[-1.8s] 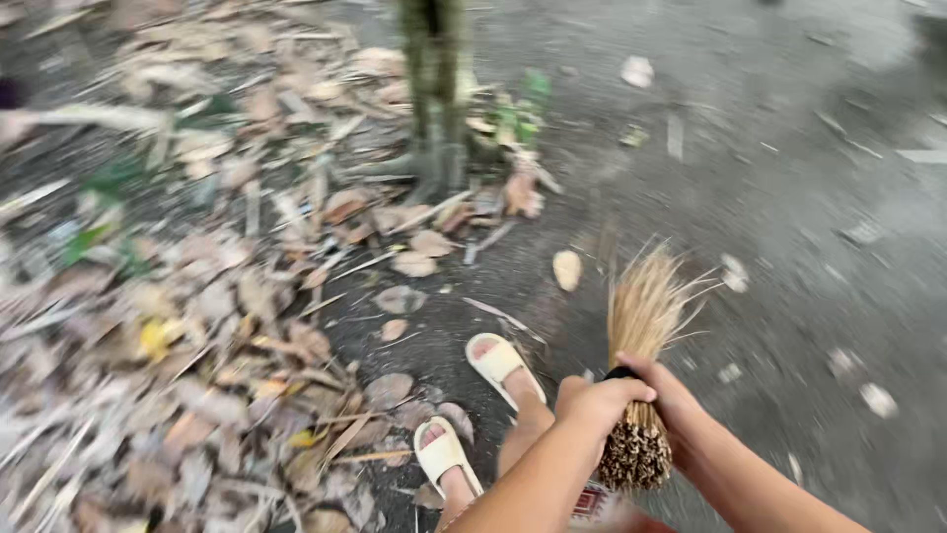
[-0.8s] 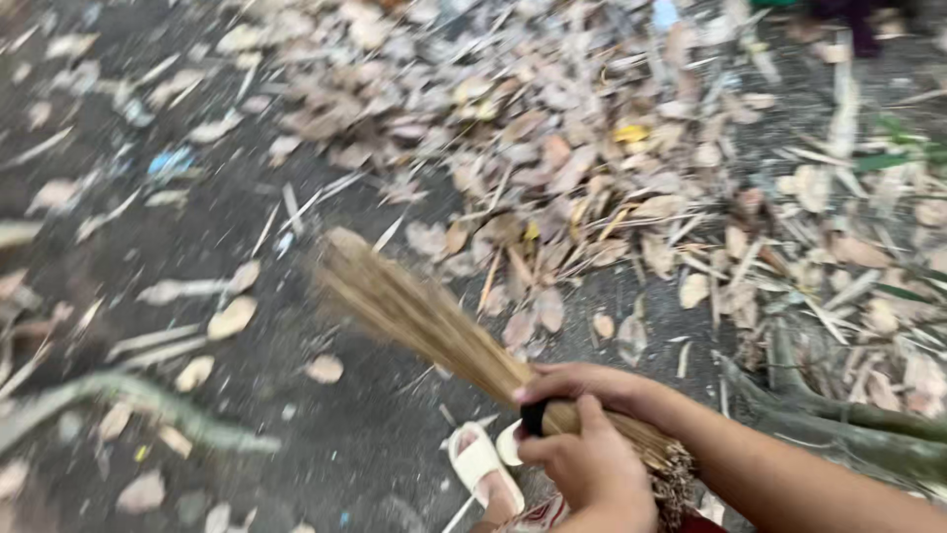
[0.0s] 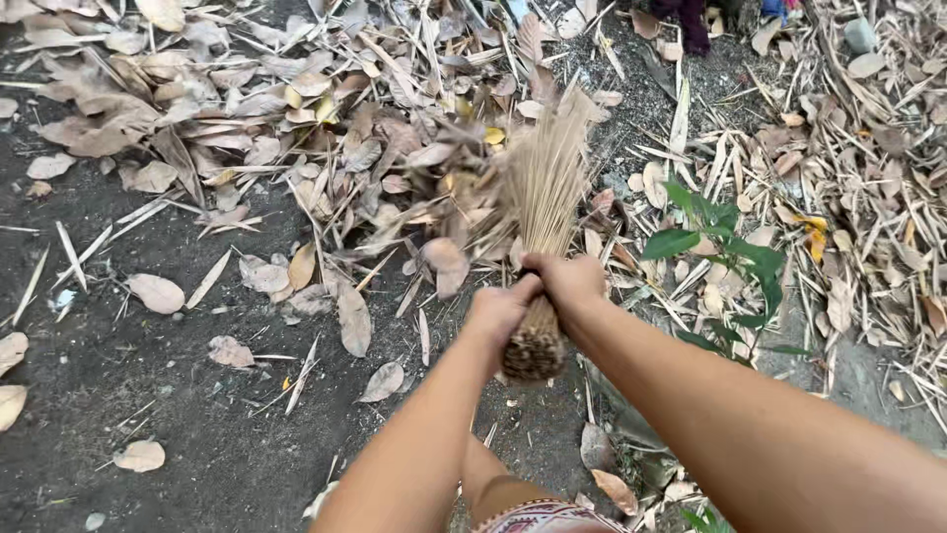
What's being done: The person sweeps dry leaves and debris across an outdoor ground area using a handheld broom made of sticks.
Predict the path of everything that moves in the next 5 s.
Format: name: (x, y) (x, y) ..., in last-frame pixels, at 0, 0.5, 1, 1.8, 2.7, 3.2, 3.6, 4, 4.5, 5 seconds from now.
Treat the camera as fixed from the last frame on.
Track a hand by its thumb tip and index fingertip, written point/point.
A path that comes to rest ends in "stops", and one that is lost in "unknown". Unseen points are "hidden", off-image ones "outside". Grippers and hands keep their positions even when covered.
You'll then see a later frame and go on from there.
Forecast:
stick broom with black band: (545, 237) (311, 434) (490, 253) (209, 397) outside (271, 200) (279, 109) outside (298, 151) outside
left hand: (541, 284)/(540, 313) (425, 457)/(355, 506) (516, 286)/(506, 297) (250, 408)/(268, 410) outside (264, 217)/(279, 227) (226, 147)/(254, 163) outside/(50, 326) (275, 170)/(291, 187) outside/(12, 231)
right hand: (532, 269)/(556, 278) (349, 440)/(346, 469) (496, 262)/(490, 269) (232, 423)/(241, 427) outside (294, 233)/(294, 237) (276, 152)/(285, 159) outside (307, 181)/(309, 199) outside/(14, 216)

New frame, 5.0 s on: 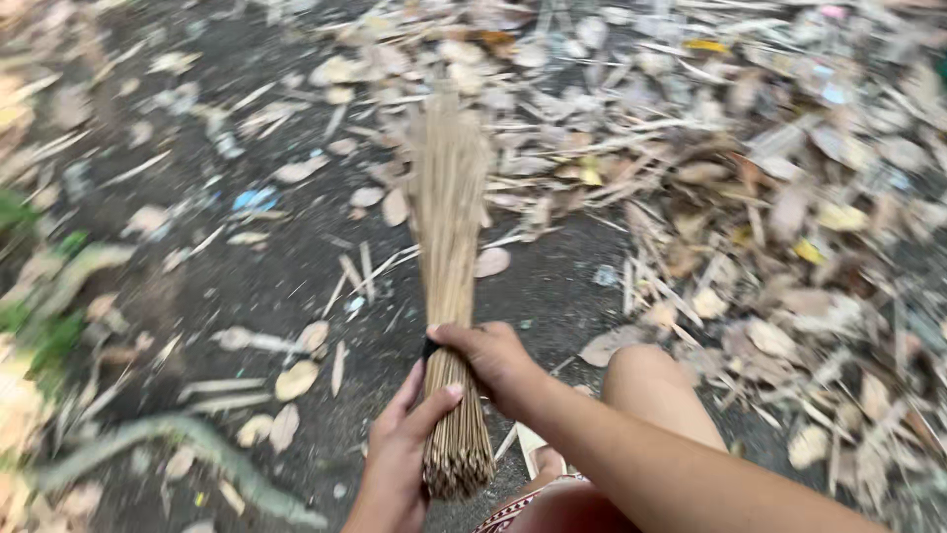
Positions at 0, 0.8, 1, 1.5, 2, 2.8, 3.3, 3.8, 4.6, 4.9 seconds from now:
stick broom with black band: (448, 296) (633, 185) (681, 102) (411, 126) (432, 157) (451, 75) (259, 189) (468, 48) (353, 66) outside
left hand: (456, 392)/(438, 361) (620, 211)/(600, 207) (622, 141)/(614, 140) (426, 164)/(435, 169) (436, 179)/(453, 184) (433, 126)/(433, 125) (301, 151)/(290, 189) (419, 90)/(435, 93) (364, 60)/(378, 89) (451, 1)/(465, 21)
right hand: (438, 330)/(438, 346) (625, 197)/(618, 214) (638, 124)/(629, 137) (397, 183)/(411, 181) (420, 201)/(427, 204) (427, 113)/(432, 116) (299, 201)/(318, 203) (442, 84)/(447, 99) (357, 97)/(356, 107) (472, 18)/(477, 28)

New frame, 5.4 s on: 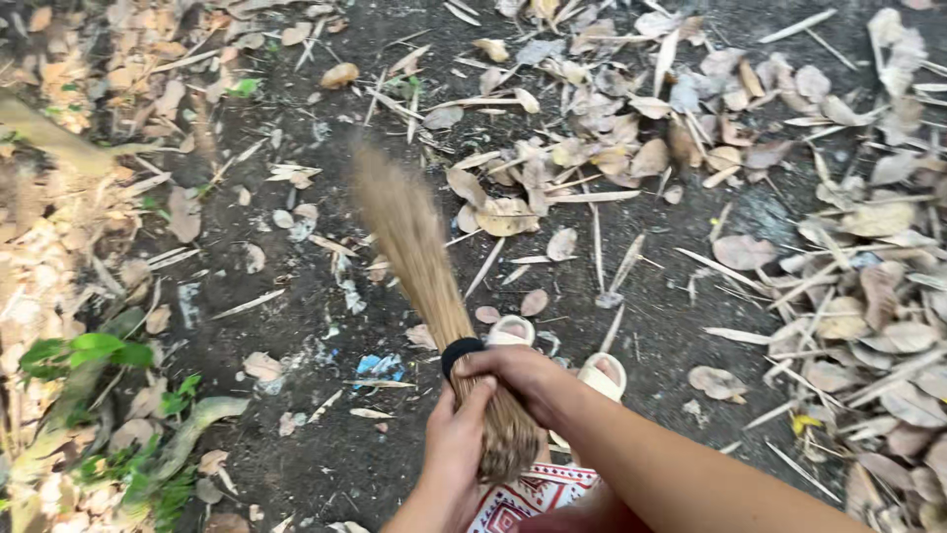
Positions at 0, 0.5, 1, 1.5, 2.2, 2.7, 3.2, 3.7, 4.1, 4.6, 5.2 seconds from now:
stick broom with black band: (445, 314) (663, 261) (436, 184) (580, 188) (491, 82) outside (576, 14) outside outside outside outside
left hand: (487, 376)/(484, 361) (629, 304)/(640, 302) (456, 239)/(444, 232) (510, 212)/(521, 238) (510, 74)/(519, 101) (496, 8)/(504, 16) (552, 20)/(555, 39) outside outside outside outside
right hand: (464, 367)/(458, 368) (624, 297)/(625, 299) (430, 224)/(425, 236) (529, 220)/(529, 233) (473, 127)/(465, 133) (508, 23)/(504, 36) (541, 36)/(538, 45) outside outside outside outside

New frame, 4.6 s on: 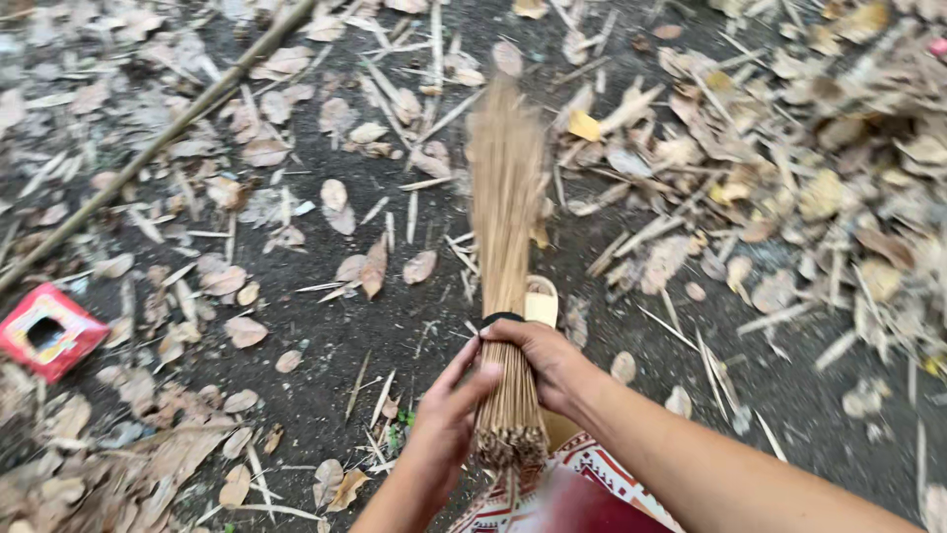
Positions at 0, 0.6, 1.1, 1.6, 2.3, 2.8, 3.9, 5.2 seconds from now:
stick broom with black band: (505, 281) (665, 163) (496, 151) (563, 148) (261, 125) (439, 103) (466, 39) outside
left hand: (489, 367)/(486, 341) (550, 200)/(557, 215) (463, 177)/(477, 207) (397, 144)/(404, 176) (264, 122)/(299, 159) (405, 116)/(426, 132) (398, 46)/(429, 61) outside
right hand: (492, 330)/(486, 338) (673, 172)/(658, 196) (512, 163)/(498, 197) (580, 151)/(571, 179) (277, 128)/(272, 155) (437, 137)/(438, 160) (440, 69)/(443, 79) outside

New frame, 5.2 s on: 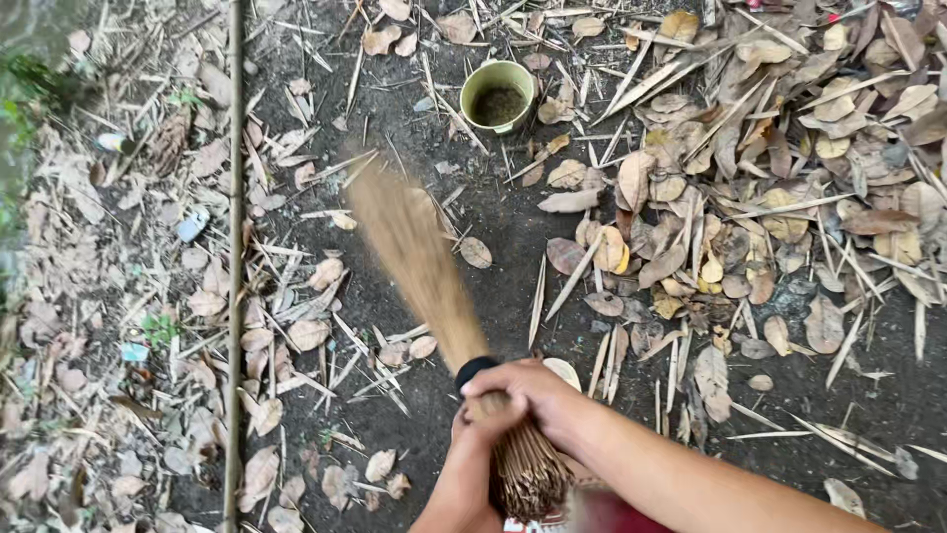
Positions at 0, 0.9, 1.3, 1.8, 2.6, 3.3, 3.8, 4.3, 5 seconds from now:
stick broom with black band: (456, 333) (639, 153) (569, 361) (405, 460) (541, 84) (572, 205) (619, 289) (644, 303) (720, 337)
left hand: (516, 394)/(500, 380) (614, 201)/(616, 247) (500, 381)/(488, 376) (339, 408)/(341, 402) (476, 127)/(477, 131) (547, 214)/(528, 229) (540, 329)/(536, 322) (652, 299)/(621, 315) (655, 372)/(606, 365)
right hand: (480, 383)/(478, 388) (608, 206)/(608, 218) (562, 381)/(539, 367) (422, 432)/(417, 420) (514, 79)/(519, 99) (551, 207)/(534, 215) (591, 268)/(595, 274) (618, 290)/(605, 302) (686, 314)/(686, 330)

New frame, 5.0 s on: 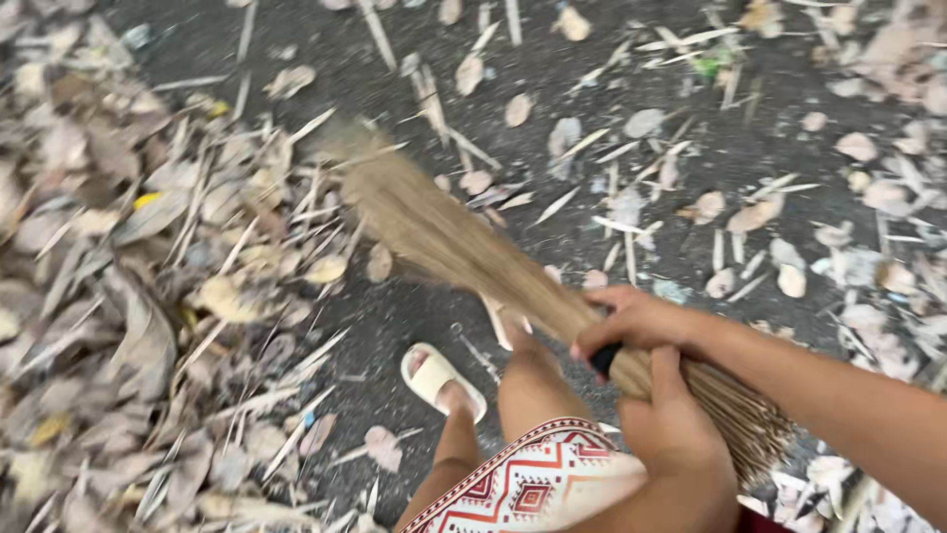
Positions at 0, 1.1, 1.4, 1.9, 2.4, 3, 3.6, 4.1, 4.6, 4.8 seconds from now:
stick broom with black band: (550, 308) (564, 90) (344, 174) (151, 189) outside outside outside outside outside outside
left hand: (662, 346)/(662, 364) (638, 87)/(644, 138) (364, 143)/(402, 172) (252, 106)/(313, 137) outside outside outside outside outside outside
right hand: (578, 356)/(558, 328) (573, 113)/(570, 122) (377, 207)/(385, 205) (193, 172)/(179, 190) (399, 16)/(414, 36) outside (229, 27)/(249, 43) outside outside/(18, 47) outside

